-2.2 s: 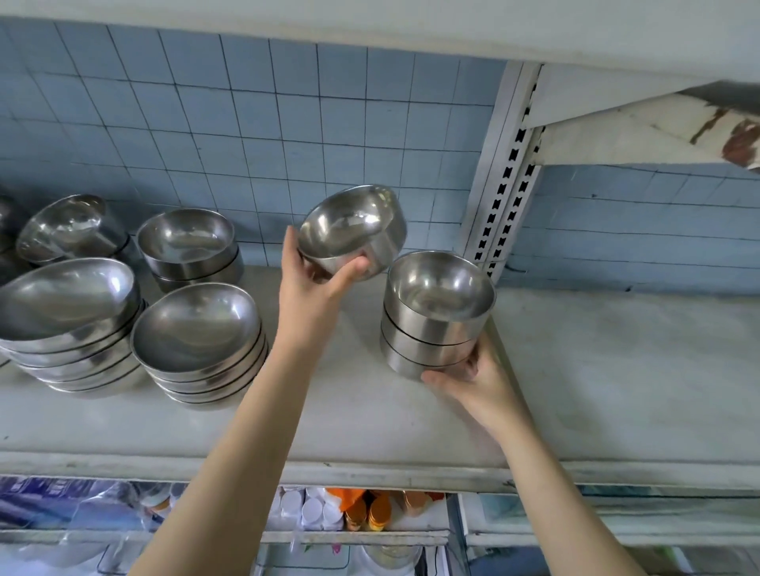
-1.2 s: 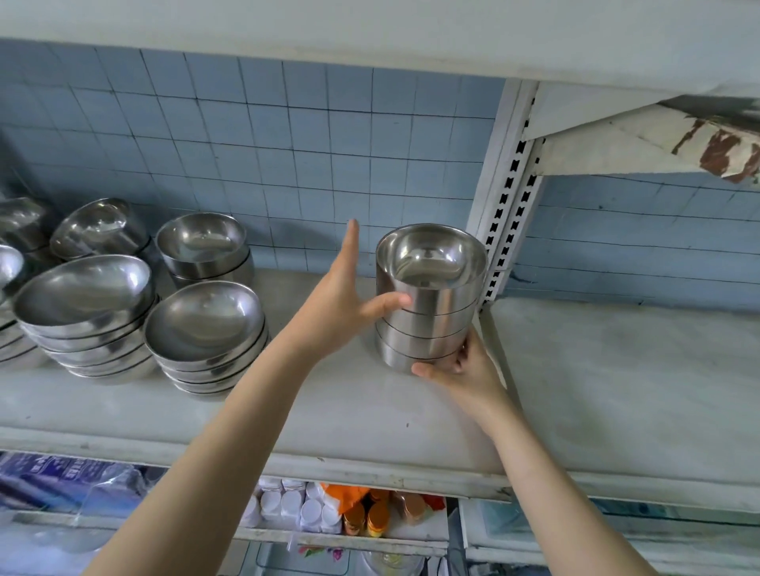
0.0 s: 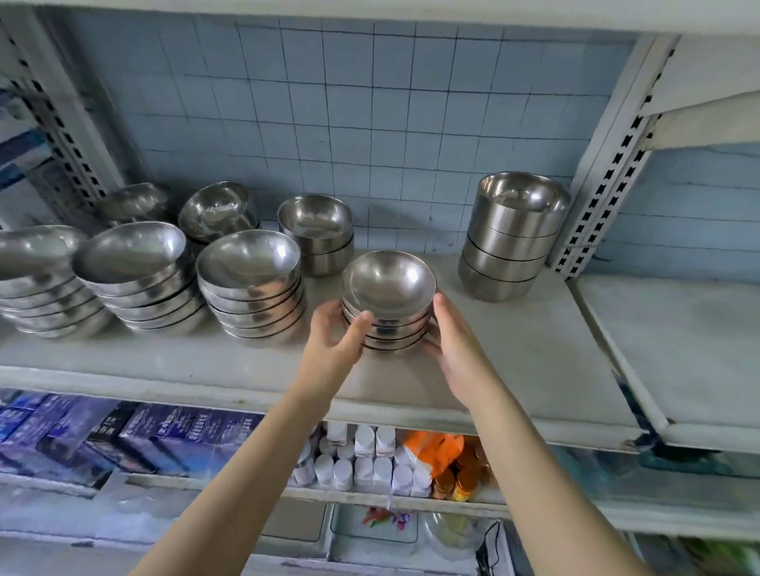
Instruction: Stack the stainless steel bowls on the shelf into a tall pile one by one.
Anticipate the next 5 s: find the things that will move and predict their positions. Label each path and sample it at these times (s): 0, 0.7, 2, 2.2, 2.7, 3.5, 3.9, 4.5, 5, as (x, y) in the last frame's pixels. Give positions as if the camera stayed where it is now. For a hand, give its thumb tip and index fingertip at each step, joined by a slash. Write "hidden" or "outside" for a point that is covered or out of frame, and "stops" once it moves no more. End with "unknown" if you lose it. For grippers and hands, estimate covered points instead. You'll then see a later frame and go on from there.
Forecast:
stack of shallow steel bowls: (388, 299) (570, 319) (559, 320) stops
stack of shallow steel bowls: (253, 285) (253, 285) (252, 278) (256, 279) (278, 275) (372, 276) (421, 276) (438, 275) (438, 275)
deep steel bowl: (316, 222) (316, 222) (316, 222) (317, 220) (418, 164) (528, 179) stops
left hand: (368, 313)/(350, 302) (556, 331)/(510, 308) (277, 317)/(204, 270) (280, 318)/(207, 274) (304, 315)/(235, 263) (388, 317)/(335, 262) (439, 319)/(384, 260) (296, 277)/(244, 243) (251, 226)/(181, 242)
right hand: (431, 288)/(417, 284) (621, 310)/(607, 297) (311, 250)/(352, 205) (308, 247)/(343, 208) (405, 194)/(445, 146) (514, 194)/(550, 166) (519, 191)/(592, 147) (330, 211)/(350, 184) (308, 245)/(353, 224)

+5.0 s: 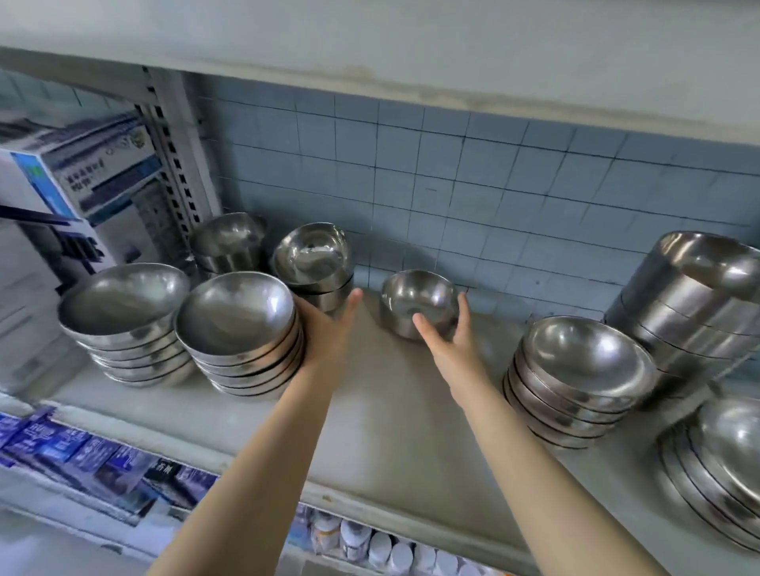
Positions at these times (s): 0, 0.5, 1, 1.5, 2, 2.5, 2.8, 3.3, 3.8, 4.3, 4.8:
deep steel bowl: (419, 304) (424, 309) (443, 411) (466, 452) (464, 448) (458, 444) (441, 487) (437, 482) (426, 452) (425, 426) (425, 426)
pair of deep steel bowls: (313, 265) (321, 266) (370, 313) (375, 359) (372, 358) (390, 338) (456, 419) (469, 419) (453, 395) (446, 362) (446, 362)
left hand: (354, 283)/(274, 288) (354, 290)/(283, 284) (382, 351)/(337, 308) (383, 397)/(351, 332) (375, 406)/(345, 327) (399, 415)/(362, 321) (446, 496)/(421, 375) (460, 481)/(436, 367) (444, 457)/(415, 346) (295, 389)/(308, 330) (188, 213)/(190, 209)
right hand: (414, 313)/(461, 289) (405, 331)/(456, 296) (432, 463)/(497, 393) (467, 521)/(518, 427) (466, 524)/(514, 426) (455, 526)/(499, 423) (451, 534)/(494, 424) (470, 514)/(507, 416) (453, 477)/(494, 397) (423, 401)/(473, 307) (234, 215)/(284, 212)

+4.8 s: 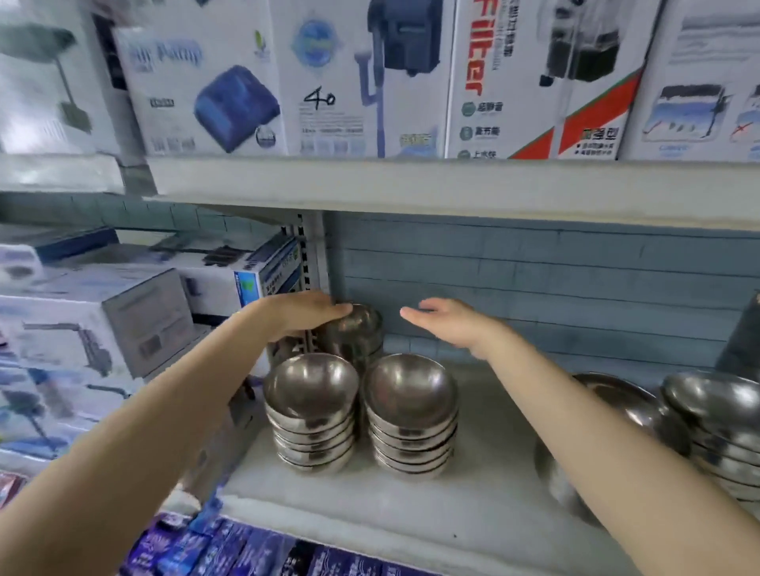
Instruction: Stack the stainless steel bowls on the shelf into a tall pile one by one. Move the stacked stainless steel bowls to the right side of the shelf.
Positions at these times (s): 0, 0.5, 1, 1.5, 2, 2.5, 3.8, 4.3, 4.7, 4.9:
deep steel bowl: (558, 481) (558, 481) (558, 481) (558, 481) (558, 481) (558, 481) (581, 503) outside outside outside
pair of deep steel bowls: (617, 422) (617, 422) (617, 422) (617, 422) (617, 422) (617, 422) (612, 468) (708, 568) outside outside
pair of deep steel bowls: (351, 334) (350, 335) (365, 309) (523, 298) (648, 382) (644, 385) (631, 383) outside outside outside
left hand: (354, 308)/(337, 304) (353, 313)/(327, 338) (357, 316)/(359, 316) (491, 280)/(468, 291) (634, 438)/(570, 362) (633, 451)/(574, 368) (551, 383)/(589, 412) (665, 448)/(681, 467) outside outside
right hand: (396, 306)/(415, 301) (371, 319)/(386, 331) (391, 304)/(389, 322) (579, 279)/(559, 299) (709, 364)/(679, 384) (671, 426)/(658, 311) (718, 402)/(634, 402) outside outside unknown

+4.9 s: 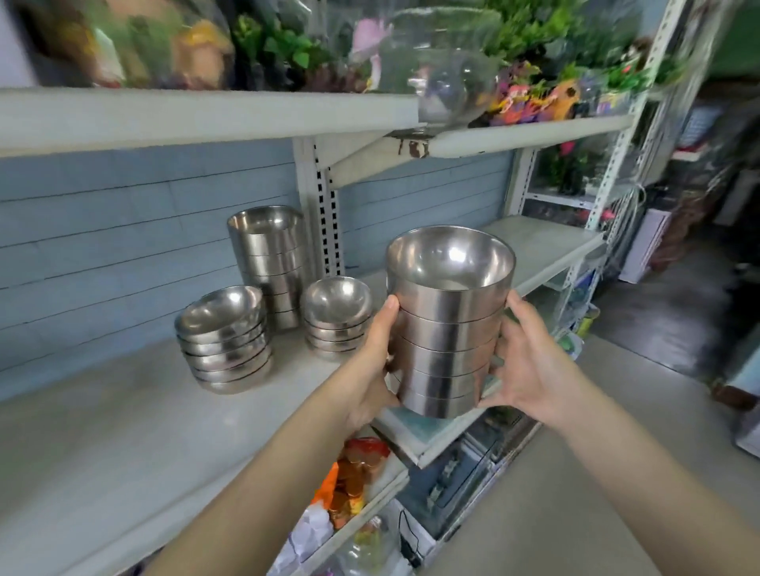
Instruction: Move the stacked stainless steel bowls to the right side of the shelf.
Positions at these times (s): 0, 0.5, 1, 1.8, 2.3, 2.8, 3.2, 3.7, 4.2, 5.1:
deep steel bowl: (439, 403) (465, 302) (423, 289) (406, 279) (394, 279) (388, 278) stops
pair of deep steel bowls: (443, 369) (474, 272) (429, 262) (407, 252) (394, 253) (388, 254) stops
pair of deep steel bowls: (449, 286) (469, 219) (422, 218) (398, 212) (385, 213) (380, 213) stops
left hand: (397, 297)/(417, 311) (446, 222)/(450, 241) (406, 220)/(404, 249) (418, 251)/(369, 248) (401, 259)/(364, 245) (387, 260)/(362, 250) (378, 263)/(350, 249) (380, 266)/(359, 243) (389, 262)/(361, 237) (243, 211)/(214, 228)
right hand: (501, 288)/(467, 302) (498, 211)/(472, 234) (444, 216)/(425, 232) (422, 236)/(404, 226) (409, 262)/(399, 226) (401, 263)/(400, 229) (402, 260)/(396, 237) (410, 260)/(403, 238) (429, 233)/(409, 205) (312, 221)/(304, 227)

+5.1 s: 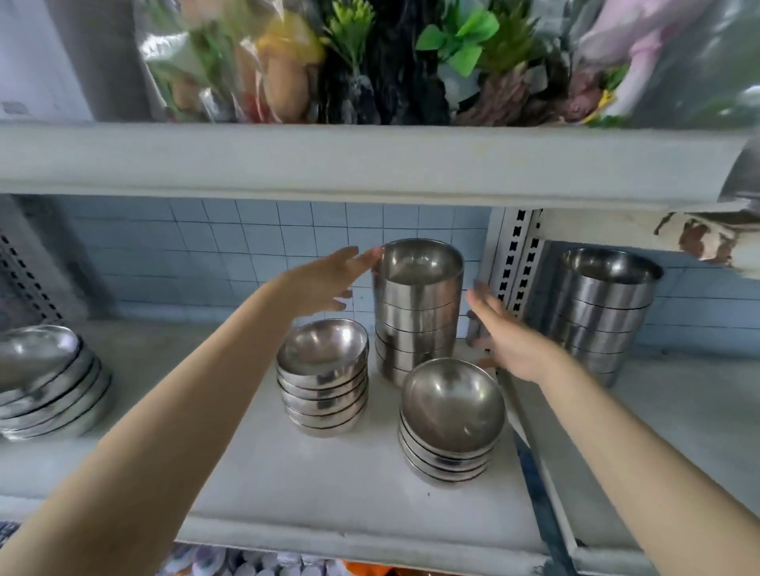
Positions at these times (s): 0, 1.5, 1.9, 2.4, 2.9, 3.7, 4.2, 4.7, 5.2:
deep steel bowl: (417, 317) (417, 317) (417, 317) (417, 317) (417, 317) (417, 317) (417, 317) (448, 312) (448, 314)
stack of three deep steel bowls: (410, 352) (410, 352) (410, 352) (410, 352) (410, 352) (410, 352) (410, 352) (448, 355) (449, 356)
stack of shallow steel bowls: (450, 418) (450, 418) (450, 418) (410, 438) (281, 461) (166, 420) stops
deep steel bowl: (418, 273) (418, 273) (418, 273) (418, 273) (418, 273) (418, 273) (418, 273) (452, 271) (449, 271)
left hand: (383, 248)/(364, 251) (426, 250)/(425, 288) (415, 347)/(401, 338) (369, 431)/(369, 402) (228, 450)/(248, 424) (122, 402)/(129, 381) (371, 403)/(371, 350) (435, 337)/(412, 312) (429, 344)/(411, 312)
right hand: (461, 285)/(469, 277) (489, 271)/(463, 293) (501, 367)/(479, 369) (461, 415)/(445, 399) (326, 436)/(332, 414) (206, 396)/(228, 375) (485, 343)/(468, 346) (478, 297)/(487, 267) (480, 302)/(485, 270)

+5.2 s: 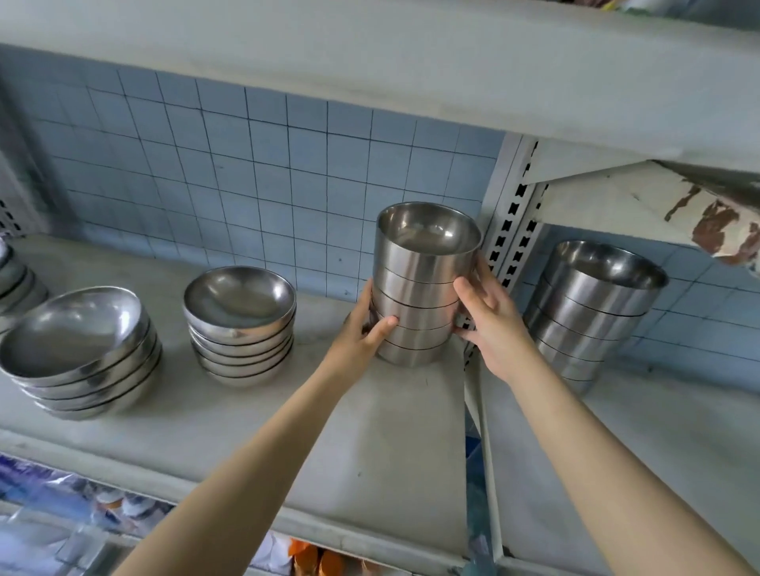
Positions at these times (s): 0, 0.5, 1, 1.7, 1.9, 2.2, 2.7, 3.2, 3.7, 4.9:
deep steel bowl: (420, 290) (419, 296) (487, 357) outside outside (729, 362) (707, 342) (702, 339) (712, 342) (715, 339)
stack of three deep steel bowls: (413, 335) (410, 339) (460, 403) outside outside (696, 407) (687, 390) (687, 388) (697, 393) (699, 388)
deep steel bowl: (427, 241) (430, 245) (521, 295) outside outside (749, 314) (719, 300) (718, 296) (731, 299) (733, 298)
left hand: (394, 318)/(382, 282) (394, 275)/(391, 276) (446, 329)/(446, 301) outside/(701, 442) (757, 397)/(713, 430) (701, 348)/(666, 369) (701, 337)/(660, 360) (689, 374)/(638, 335) (707, 377)/(634, 330) (606, 394)/(546, 355)
right hand: (455, 281)/(470, 247) (470, 270)/(452, 273) (567, 347)/(541, 335) outside outside outside outside/(724, 317) (739, 350)/(740, 315) outside/(735, 319) (717, 419)/(742, 384)

